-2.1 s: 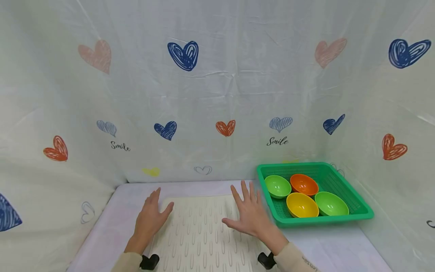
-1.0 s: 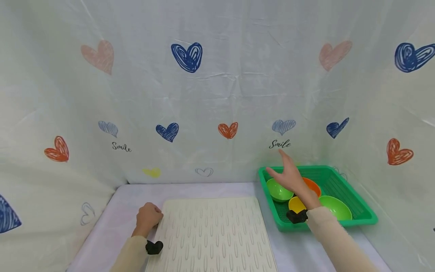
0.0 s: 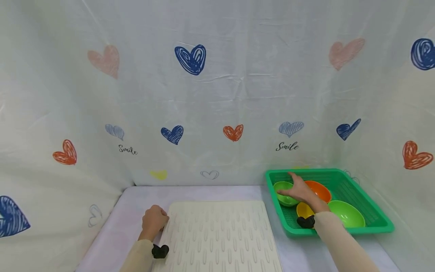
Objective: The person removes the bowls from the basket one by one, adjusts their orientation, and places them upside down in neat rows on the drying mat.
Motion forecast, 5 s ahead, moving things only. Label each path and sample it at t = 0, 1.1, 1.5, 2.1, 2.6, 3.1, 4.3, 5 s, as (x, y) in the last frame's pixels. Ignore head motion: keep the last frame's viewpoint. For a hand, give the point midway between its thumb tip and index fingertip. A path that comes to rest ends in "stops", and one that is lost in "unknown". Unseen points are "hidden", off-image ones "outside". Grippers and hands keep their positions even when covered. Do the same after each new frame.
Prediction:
light green plastic bowl: (286, 193) (284, 192) (289, 187) (286, 184) (270, 185) (258, 191) (231, 197) (222, 201)
right hand: (283, 184) (285, 194) (289, 189) (284, 183) (269, 185) (256, 190) (228, 197) (218, 201)

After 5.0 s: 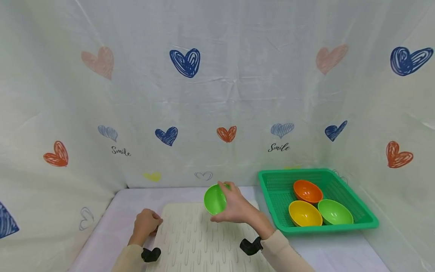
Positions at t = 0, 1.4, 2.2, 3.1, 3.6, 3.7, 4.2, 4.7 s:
light green plastic bowl: (216, 199) (199, 208) (198, 209) (200, 209) (197, 207) (196, 207) (197, 209) (198, 211)
left hand: (157, 224) (186, 206) (193, 209) (192, 207) (193, 210) (194, 212) (193, 219) (195, 222)
right hand: (212, 201) (194, 209) (192, 210) (194, 200) (202, 190) (202, 190) (199, 206) (195, 211)

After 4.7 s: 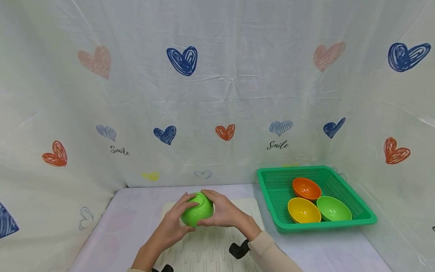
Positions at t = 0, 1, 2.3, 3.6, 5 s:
light green plastic bowl: (197, 209) (184, 216) (180, 219) stops
left hand: (194, 220) (176, 217) (171, 221) (155, 216) (156, 222)
right hand: (194, 209) (181, 217) (176, 223) (178, 221) (238, 165)

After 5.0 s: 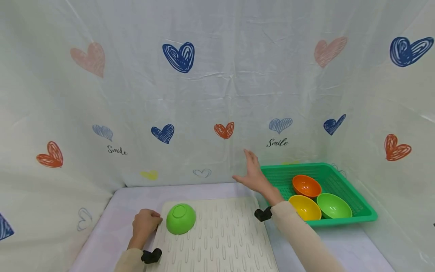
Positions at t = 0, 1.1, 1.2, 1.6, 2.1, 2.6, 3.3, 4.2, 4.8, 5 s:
orange plastic bowl: (307, 186) (307, 186) (307, 186) (306, 184) (306, 184) (306, 184) (302, 183) (285, 177) (261, 189) (254, 197)
right hand: (237, 163) (298, 179) (297, 181) (294, 186) (291, 194) (293, 187) (303, 188) (286, 178) (260, 190) (253, 198)

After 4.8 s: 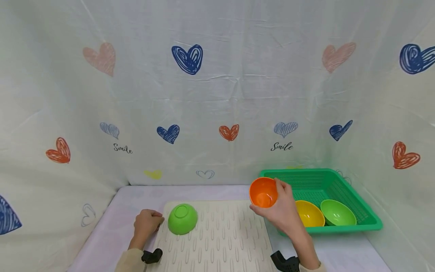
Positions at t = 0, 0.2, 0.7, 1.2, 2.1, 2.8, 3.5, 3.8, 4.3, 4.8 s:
orange plastic bowl: (264, 193) (257, 201) (243, 221) (231, 226) (226, 232) (227, 229) (224, 220) (225, 224) (226, 224) (219, 222)
left hand: (157, 221) (157, 222) (158, 220) (170, 207) (218, 227) (214, 224) (219, 230) (220, 235) (218, 231) (210, 225)
right hand: (262, 193) (255, 201) (238, 221) (227, 227) (221, 233) (225, 223) (232, 216) (227, 223) (226, 225) (220, 224)

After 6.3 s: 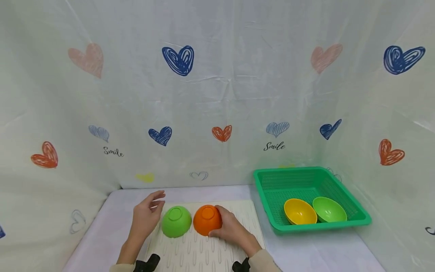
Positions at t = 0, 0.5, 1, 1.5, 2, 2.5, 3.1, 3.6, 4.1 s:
left hand: (160, 200) (145, 215) (150, 223) (150, 228) stops
right hand: (208, 223) (208, 222) (209, 222) (209, 214) (231, 179) (266, 171) (285, 190) (289, 200) (292, 205)

